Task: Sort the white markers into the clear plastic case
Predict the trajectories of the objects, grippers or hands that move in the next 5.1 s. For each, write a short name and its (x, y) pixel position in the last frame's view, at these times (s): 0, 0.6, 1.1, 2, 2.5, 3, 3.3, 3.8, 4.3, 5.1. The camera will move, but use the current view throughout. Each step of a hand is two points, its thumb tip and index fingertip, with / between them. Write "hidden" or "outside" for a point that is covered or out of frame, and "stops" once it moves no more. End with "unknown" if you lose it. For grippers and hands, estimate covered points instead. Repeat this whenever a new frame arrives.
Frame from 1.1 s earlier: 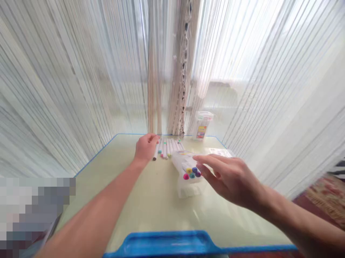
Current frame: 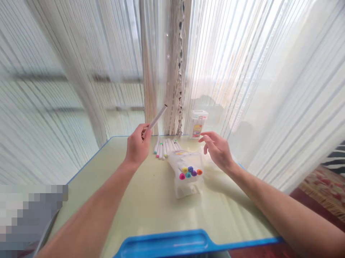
white marker with dark ends: (155, 120) (189, 139) (189, 137) (187, 137) (192, 139) (219, 140) (191, 155) (182, 138) (187, 140) (187, 140)
left hand: (150, 130)/(151, 127) (179, 142)/(176, 139) (170, 137)/(171, 135) (173, 138)/(171, 137) (180, 147)/(178, 144) (179, 144)/(179, 139) (198, 164)/(195, 146) (171, 134)/(171, 136) (180, 142)/(176, 140) (173, 137)/(175, 138)
right hand: (204, 136)/(200, 137) (207, 139)/(203, 139) (207, 140)/(204, 137) (202, 140)/(201, 137) (203, 136)/(202, 135) (214, 142)/(213, 131) (198, 158)/(189, 146) (201, 141)/(197, 142) (198, 143)/(198, 140) (200, 139)/(197, 140)

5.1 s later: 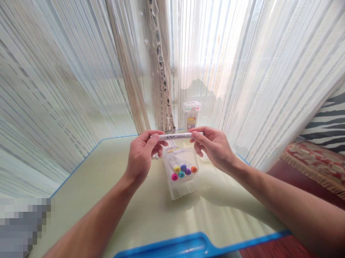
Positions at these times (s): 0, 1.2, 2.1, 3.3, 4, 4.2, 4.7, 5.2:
left hand: (161, 134)/(164, 135) (166, 137)/(164, 136) (162, 135)/(165, 134) (169, 139)/(166, 141) (169, 141)/(164, 134) (169, 140)/(165, 136) (168, 139)/(165, 140) (171, 140)/(167, 139)

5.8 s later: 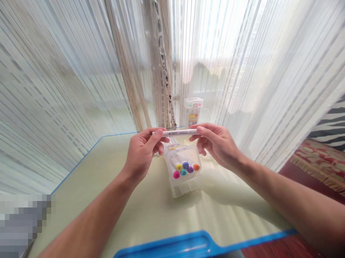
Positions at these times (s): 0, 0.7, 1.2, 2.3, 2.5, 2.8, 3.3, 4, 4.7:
left hand: (165, 131)/(166, 132) (163, 131)/(163, 132) (156, 127)/(162, 126) (159, 127)/(164, 131) (168, 133)/(165, 132) (170, 135)/(165, 134) (159, 127)/(163, 128) (163, 131)/(162, 132) (169, 137)/(162, 134)
right hand: (196, 127)/(191, 130) (197, 127)/(192, 128) (204, 120)/(196, 126) (200, 124)/(196, 128) (196, 131)/(194, 129) (195, 133)/(195, 131) (201, 123)/(196, 126) (197, 126)/(195, 129) (193, 133)/(193, 129)

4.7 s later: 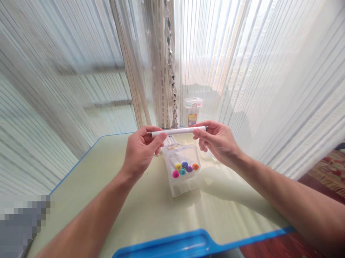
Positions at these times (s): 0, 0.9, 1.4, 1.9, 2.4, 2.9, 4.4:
left hand: (169, 135)/(162, 133) (158, 127)/(163, 129) (170, 136)/(164, 135) (158, 128)/(162, 127) (163, 130)/(164, 132) (168, 132)/(166, 134) (160, 130)/(163, 132)
right hand: (194, 132)/(194, 129) (198, 126)/(195, 125) (194, 132)/(197, 131) (200, 125)/(194, 126) (198, 128)/(195, 127) stops

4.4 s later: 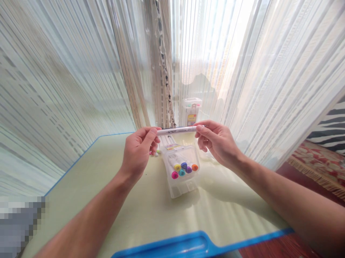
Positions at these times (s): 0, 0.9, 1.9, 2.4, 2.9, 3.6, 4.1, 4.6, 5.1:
white marker with dark ends: (177, 130) (177, 130) (177, 132) (178, 131) (181, 133) (177, 132) (181, 136) (181, 136) (177, 134)
left hand: (158, 130)/(161, 132) (160, 130)/(162, 132) (160, 132)/(162, 134) (154, 128)/(165, 131) (151, 130)/(171, 131) (161, 132)/(166, 132) (165, 137)/(165, 138) (165, 137)/(165, 137) (167, 141)/(164, 134)
right hand: (196, 126)/(195, 128) (197, 125)/(196, 130) (197, 125)/(197, 129) (196, 126)/(195, 129) (197, 130)/(193, 130) (197, 128)/(196, 129) (190, 139)/(196, 135) (191, 137)/(196, 134) (191, 132)/(192, 135)

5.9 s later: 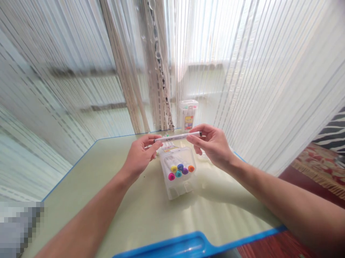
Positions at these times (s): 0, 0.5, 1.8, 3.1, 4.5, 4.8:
white marker with dark ends: (175, 137) (176, 137) (176, 135) (175, 136) (226, 165) (203, 169)
left hand: (166, 141)/(163, 140) (167, 141)/(163, 140) (163, 140)/(160, 137) (156, 133)/(155, 145) (151, 134)/(158, 140) (152, 135)/(158, 140)
right hand: (187, 139)/(190, 135) (187, 138)/(191, 135) (191, 133)/(191, 133) (187, 140)/(188, 135) (240, 165)/(242, 162) (219, 172)/(216, 171)

